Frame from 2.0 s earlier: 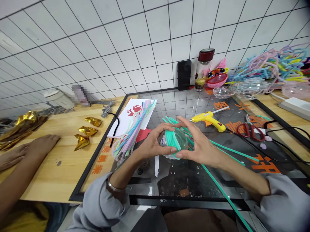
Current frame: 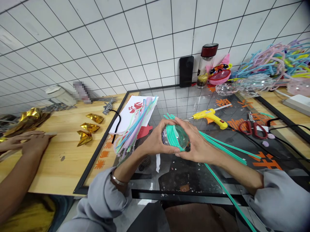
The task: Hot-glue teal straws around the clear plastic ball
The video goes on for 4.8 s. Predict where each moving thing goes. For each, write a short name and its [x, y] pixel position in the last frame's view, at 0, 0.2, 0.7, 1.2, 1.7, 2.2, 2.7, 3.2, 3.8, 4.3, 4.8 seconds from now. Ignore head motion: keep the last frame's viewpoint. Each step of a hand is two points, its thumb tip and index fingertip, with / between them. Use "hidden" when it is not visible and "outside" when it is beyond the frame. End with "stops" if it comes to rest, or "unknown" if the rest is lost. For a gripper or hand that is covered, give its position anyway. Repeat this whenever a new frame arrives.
yellow hot glue gun: [209, 116] [209, 116] [208, 115] [209, 109] [204, 112] [203, 113] [203, 113] [204, 113] [207, 112] [205, 115] [205, 115]
left hand: [180, 153]/[174, 126] [180, 150]/[173, 126] [177, 145]/[171, 124] [177, 145]/[171, 124] [177, 146]/[172, 125] stops
right hand: [176, 153]/[174, 117] [175, 156]/[174, 118] [202, 119]/[214, 116] [206, 116]/[211, 114] [202, 120]/[208, 114] [201, 120]/[207, 115] [201, 120]/[209, 115] [202, 120]/[209, 116] [205, 120]/[212, 116] [204, 121]/[209, 118] [204, 121]/[210, 119]

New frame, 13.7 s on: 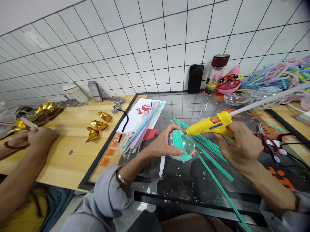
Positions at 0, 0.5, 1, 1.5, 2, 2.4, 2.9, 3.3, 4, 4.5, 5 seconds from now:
yellow hot glue gun: [215, 124] [214, 124] [214, 124] [214, 125] [214, 125] [215, 124] [213, 124] [213, 124] [218, 118] [218, 121] [215, 119]
right hand: [213, 130]/[221, 127] [214, 130]/[221, 126] [213, 131]/[220, 128] [214, 130]/[220, 129] [215, 130]/[220, 128] [215, 130]/[221, 127] [212, 131]/[218, 126] [212, 131]/[219, 126] [216, 123]/[220, 124] [214, 125]/[223, 126] [214, 123]/[214, 120]

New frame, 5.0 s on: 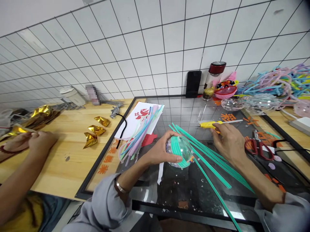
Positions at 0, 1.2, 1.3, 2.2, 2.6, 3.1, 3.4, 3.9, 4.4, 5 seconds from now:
right hand: [212, 129]/[212, 126] [208, 135]/[205, 134] [208, 136]/[205, 134] [200, 143]/[194, 135] [184, 142]/[178, 141] [192, 141]/[183, 139] [185, 143]/[178, 139] [190, 143]/[185, 142] [189, 145]/[183, 145] [191, 148]/[184, 147]

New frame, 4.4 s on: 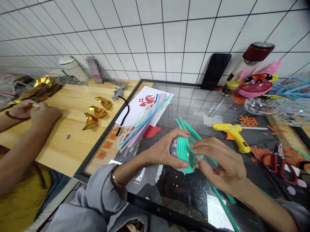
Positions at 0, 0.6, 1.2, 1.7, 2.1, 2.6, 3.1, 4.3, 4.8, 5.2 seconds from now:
left hand: [188, 171]/[189, 140] [188, 167]/[188, 138] [188, 166]/[189, 139] [188, 166]/[189, 141] [188, 168]/[190, 142] [188, 168]/[190, 141] [188, 168]/[189, 142] [187, 173]/[190, 143] [181, 181]/[189, 144] [178, 183]/[190, 144]
right hand: [200, 155]/[193, 156] [201, 158]/[193, 157] [199, 159]/[191, 157] [199, 158]/[192, 159] [194, 161]/[190, 153] [199, 158]/[193, 157] [199, 159]/[192, 158] [198, 160]/[191, 160] stops

